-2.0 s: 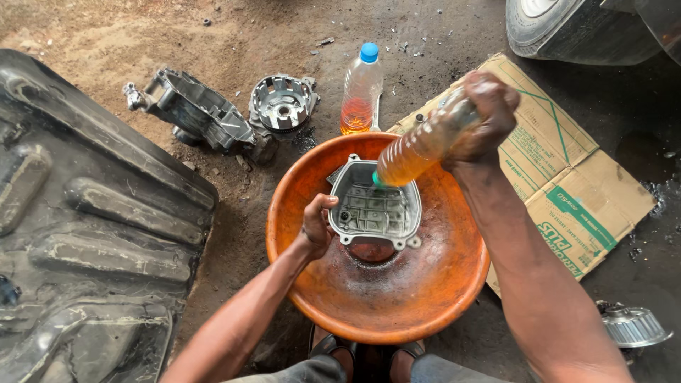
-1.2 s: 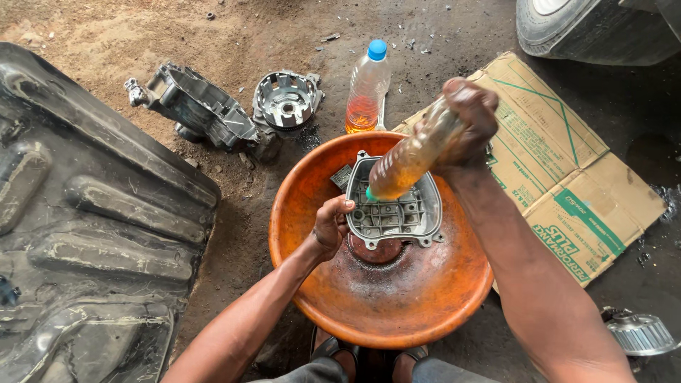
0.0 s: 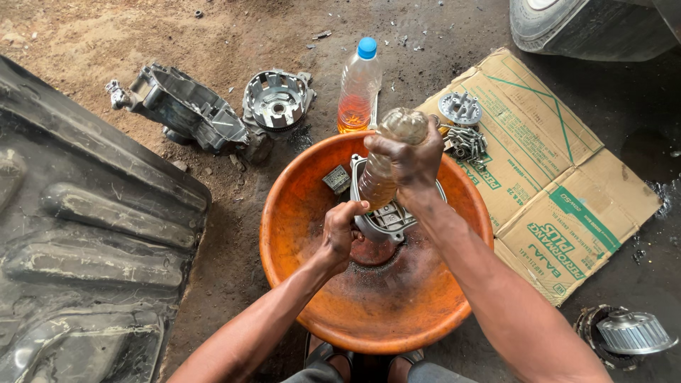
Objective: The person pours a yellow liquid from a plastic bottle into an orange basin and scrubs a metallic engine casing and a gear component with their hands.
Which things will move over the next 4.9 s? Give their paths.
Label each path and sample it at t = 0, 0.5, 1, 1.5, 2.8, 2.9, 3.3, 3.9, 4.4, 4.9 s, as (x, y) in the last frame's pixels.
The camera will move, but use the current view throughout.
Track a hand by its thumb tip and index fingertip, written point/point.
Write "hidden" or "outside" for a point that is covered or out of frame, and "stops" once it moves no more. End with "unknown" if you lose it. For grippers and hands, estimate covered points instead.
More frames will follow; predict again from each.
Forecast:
green-capped plastic bottle: (390, 160) (415, 146) (417, 135) (411, 141) (410, 147) (419, 145) (408, 145) (396, 150) (400, 152) (418, 133)
deep aluminium engine cover: (394, 202) (397, 197) (400, 203) (398, 203) (374, 206) (363, 204) (378, 214) (376, 219) (381, 216) (373, 201)
left hand: (362, 206)/(364, 215) (354, 197)/(364, 210) (350, 196)/(373, 215) (351, 195)/(372, 215) (329, 201)/(355, 192) (326, 198)/(338, 197) (330, 199)/(336, 199) (331, 194)/(337, 196) (337, 200)/(368, 196) (336, 195)/(353, 191)
right hand: (372, 142)/(397, 121) (411, 127)/(423, 117) (395, 124)/(427, 98) (394, 133)/(418, 114) (393, 148)/(423, 114) (395, 146)/(422, 111) (382, 150)/(397, 138) (378, 153)/(398, 130) (383, 147)/(403, 133) (410, 132)/(440, 99)

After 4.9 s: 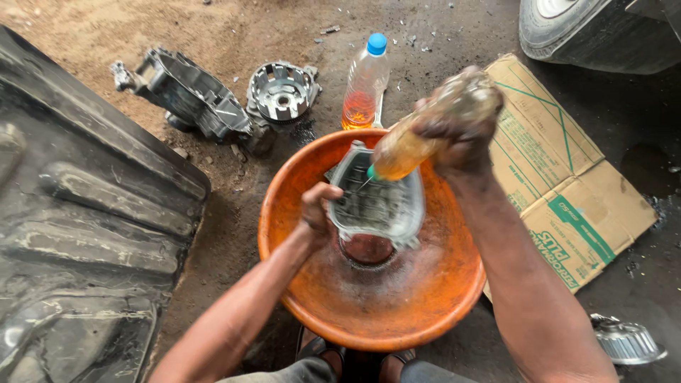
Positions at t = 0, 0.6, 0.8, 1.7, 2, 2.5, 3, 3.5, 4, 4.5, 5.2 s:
green-capped plastic bottle: (426, 130) (461, 144) (457, 147) hidden hidden hidden (419, 138) (428, 196) (393, 261) (390, 270) (411, 314)
deep aluminium engine cover: (376, 198) (372, 189) (377, 185) (382, 185) (384, 187) (382, 184) (380, 183) (341, 176) (333, 183) (328, 170) (352, 173)
left hand: (338, 190)/(356, 187) (338, 185)/(336, 176) (336, 182)/(338, 177) (338, 180)/(343, 177) (341, 181)/(347, 176) (338, 181)/(345, 176) (335, 177)/(340, 172) (299, 181)/(328, 149) (293, 187)/(318, 151) (287, 178)/(321, 155) (306, 173)/(314, 159)
right hand: (418, 128)/(449, 96) (411, 135)/(436, 102) (408, 134)/(433, 108) (383, 159)/(410, 123) (382, 162)/(408, 134) (385, 160)/(409, 132) (412, 134)/(428, 118) (444, 144)/(441, 142) (379, 207)/(404, 192) (380, 225)/(403, 205) (396, 179)/(386, 185)

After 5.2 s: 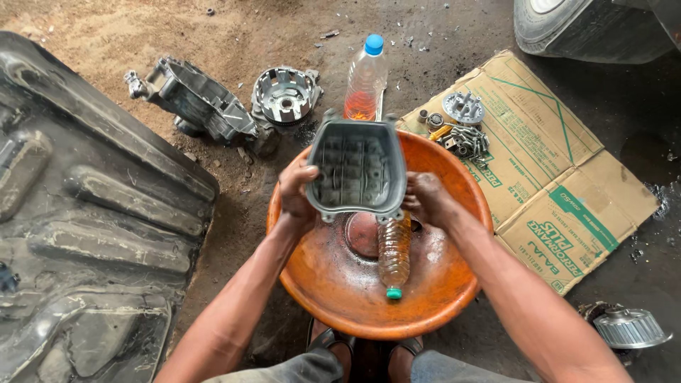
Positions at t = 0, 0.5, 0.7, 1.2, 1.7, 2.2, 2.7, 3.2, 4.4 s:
deep aluminium engine cover: (356, 167) (394, 156) (412, 170) (420, 181) (429, 215) (429, 220) (424, 196) (541, 184) (571, 187)
left hand: (313, 166)/(320, 154) (385, 197)/(363, 138) (393, 219)/(386, 151) (395, 229)/(398, 164) (404, 266)/(419, 201) (401, 274)/(419, 213) (399, 240)/(418, 181) (506, 199)/(567, 157) (376, 138)/(384, 135)
right hand: (398, 173)/(389, 179) (369, 168)/(350, 168) (348, 168)/(326, 174) (390, 160)/(373, 154) (400, 173)/(383, 166) (404, 182)/(389, 175) (394, 175)/(381, 167) (376, 179)/(366, 172) (380, 182)/(371, 179)

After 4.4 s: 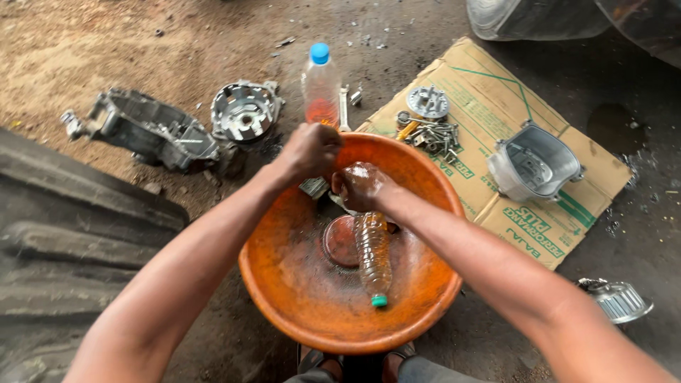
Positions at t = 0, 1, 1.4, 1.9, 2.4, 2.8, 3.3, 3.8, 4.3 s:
green-capped plastic bottle: (373, 256) (373, 256) (375, 262) (369, 295) (350, 265) stops
slotted clutch basket with gear: (244, 112) (219, 110) (235, 131) (290, 198) (285, 198) (288, 205) (330, 218) (327, 215) (324, 218)
small grey scrubbing block: (314, 187) (314, 187) (314, 187) (314, 187) (314, 187) (337, 186) (366, 184) (332, 206) (328, 186)
left hand: (331, 150)/(339, 145) (226, 128)/(232, 128) (242, 120)/(241, 137) (290, 175)/(291, 184) (284, 173)/(286, 184) (275, 180)/(276, 191) (309, 197)/(316, 196) (314, 181)/(317, 200) (310, 183)/(312, 203)
right hand: (344, 193)/(334, 191) (342, 202)/(349, 194) (346, 226)/(370, 193) (354, 253)/(379, 244) (342, 244)/(347, 227) (324, 213)/(322, 191) (362, 192)/(378, 174) (330, 210)/(342, 185) (323, 193)/(339, 173)

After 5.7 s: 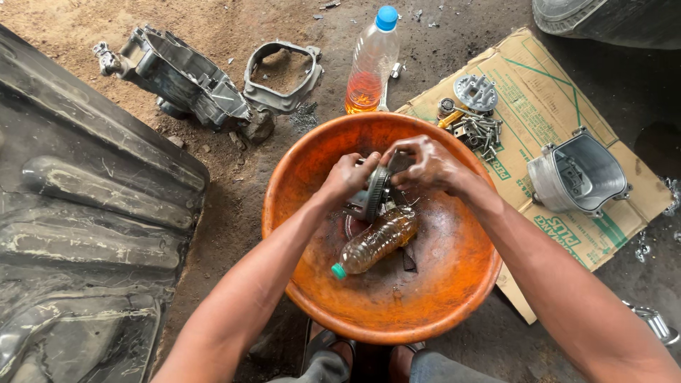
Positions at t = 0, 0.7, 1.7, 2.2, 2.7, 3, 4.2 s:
slotted clutch basket with gear: (372, 191) (381, 182) (352, 175) (346, 159) (356, 160) (356, 159) (340, 157)
small grey scrubbing block: (400, 163) hidden hidden (401, 179) hidden hidden hidden
left hand: (377, 154)/(358, 158) (375, 177)/(368, 145) (332, 145)/(356, 162) (304, 135)/(351, 137) (314, 143)/(348, 138) (315, 143)/(351, 140) (298, 139)/(333, 135)
right hand: (395, 183)/(387, 163) (388, 176)/(382, 165) (386, 178)/(388, 168) (406, 192)/(412, 167) (349, 183)/(359, 180) (357, 184)/(346, 173) (358, 214)/(351, 209)

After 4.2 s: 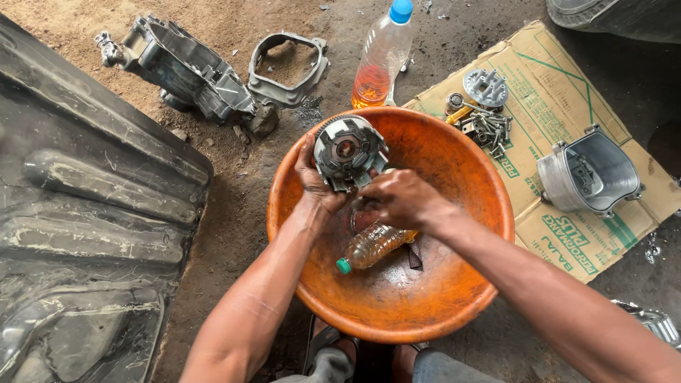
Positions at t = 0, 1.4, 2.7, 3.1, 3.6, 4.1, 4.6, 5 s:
slotted clutch basket with gear: (350, 153) (363, 157) (360, 157) (373, 159) (366, 157) stops
left hand: (307, 135)/(343, 130) (330, 134)/(349, 132) (318, 129)/(361, 130) (337, 132)/(360, 129) (334, 135)/(361, 133) (333, 129)/(353, 127) (324, 127)/(357, 129) (338, 131)/(367, 134)
right hand: (368, 212)/(360, 206) (379, 186)/(362, 174) (401, 179)/(387, 172) (386, 180)/(367, 173) (374, 195)/(369, 179) (391, 185)/(370, 186) (404, 171)/(392, 167) (377, 186)/(376, 173)

